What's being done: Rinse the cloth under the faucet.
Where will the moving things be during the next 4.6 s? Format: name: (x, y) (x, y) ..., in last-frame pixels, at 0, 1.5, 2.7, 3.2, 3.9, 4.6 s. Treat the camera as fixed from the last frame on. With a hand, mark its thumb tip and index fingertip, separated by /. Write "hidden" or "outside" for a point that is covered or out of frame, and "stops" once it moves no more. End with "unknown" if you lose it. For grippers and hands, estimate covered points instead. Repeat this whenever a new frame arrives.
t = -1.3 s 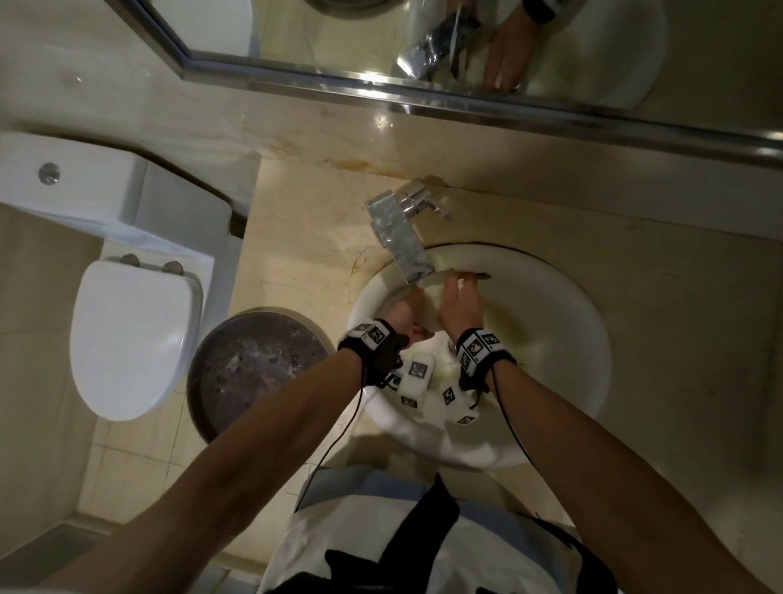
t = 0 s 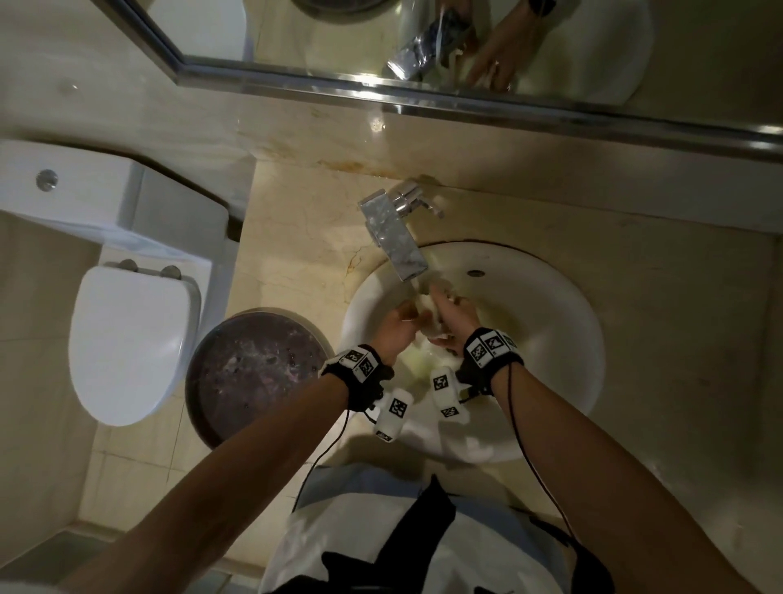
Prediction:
pale yellow cloth: (427, 312) (428, 295) (419, 301) (417, 310) (413, 316) (457, 356)
left hand: (427, 309)/(430, 309) (426, 285)/(437, 288) (404, 296)/(422, 296) (406, 302)/(424, 296) (410, 298)/(428, 302) (459, 321)/(464, 339)
right hand: (431, 286)/(435, 304) (433, 275)/(433, 290) (434, 279)/(433, 282) (431, 281)/(431, 291) (417, 291)/(416, 294) (471, 320)/(470, 334)

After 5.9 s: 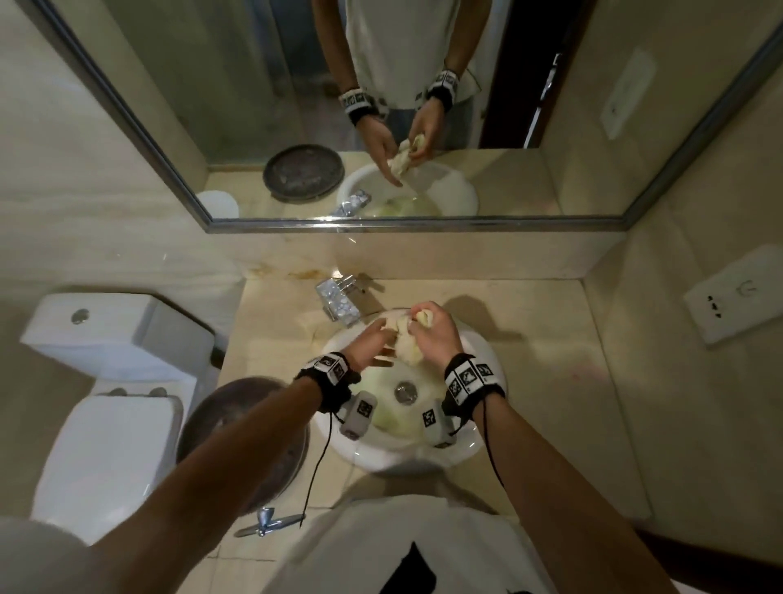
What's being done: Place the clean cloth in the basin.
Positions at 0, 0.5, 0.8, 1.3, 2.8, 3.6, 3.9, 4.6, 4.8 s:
pale yellow cloth: (409, 338) (406, 322) (410, 324) (423, 331) (405, 335) (425, 355) (421, 355) (389, 348) (395, 342)
left hand: (398, 337)/(405, 330) (389, 338)/(391, 339) (388, 333)/(397, 332) (383, 318)/(383, 327) (398, 361)/(414, 340) (417, 374)/(407, 352) (422, 384)/(409, 356) (399, 378)/(410, 351) (410, 378)/(398, 364)
right hand: (414, 326)/(409, 316) (412, 286)/(403, 283) (428, 286)/(425, 268) (460, 262)/(461, 263) (414, 267)/(413, 304) (451, 327)/(443, 334) (436, 299)/(441, 327) (363, 292)/(399, 314) (382, 290)/(405, 312)

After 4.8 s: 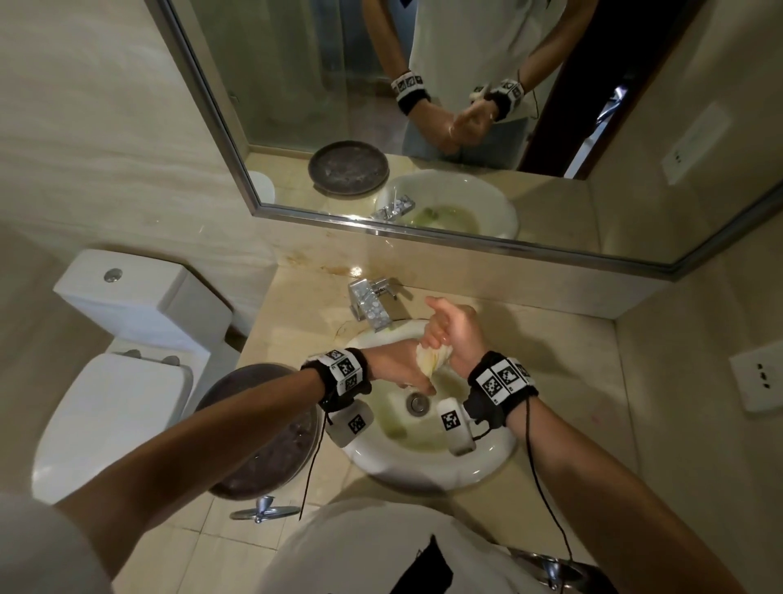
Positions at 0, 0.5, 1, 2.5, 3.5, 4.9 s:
pale yellow cloth: (431, 358) (441, 367) (440, 362) (449, 365) (461, 357) (251, 407)
left hand: (439, 396)/(426, 379) (425, 377)/(424, 370) (437, 386)/(441, 379) (424, 388)/(415, 381) (425, 379)/(434, 353) (259, 390)/(251, 411)
right hand: (425, 304)/(448, 331) (468, 340)/(454, 346) (437, 305)/(457, 330) (438, 373)/(444, 383) (483, 341)/(484, 351) (336, 353)/(342, 338)

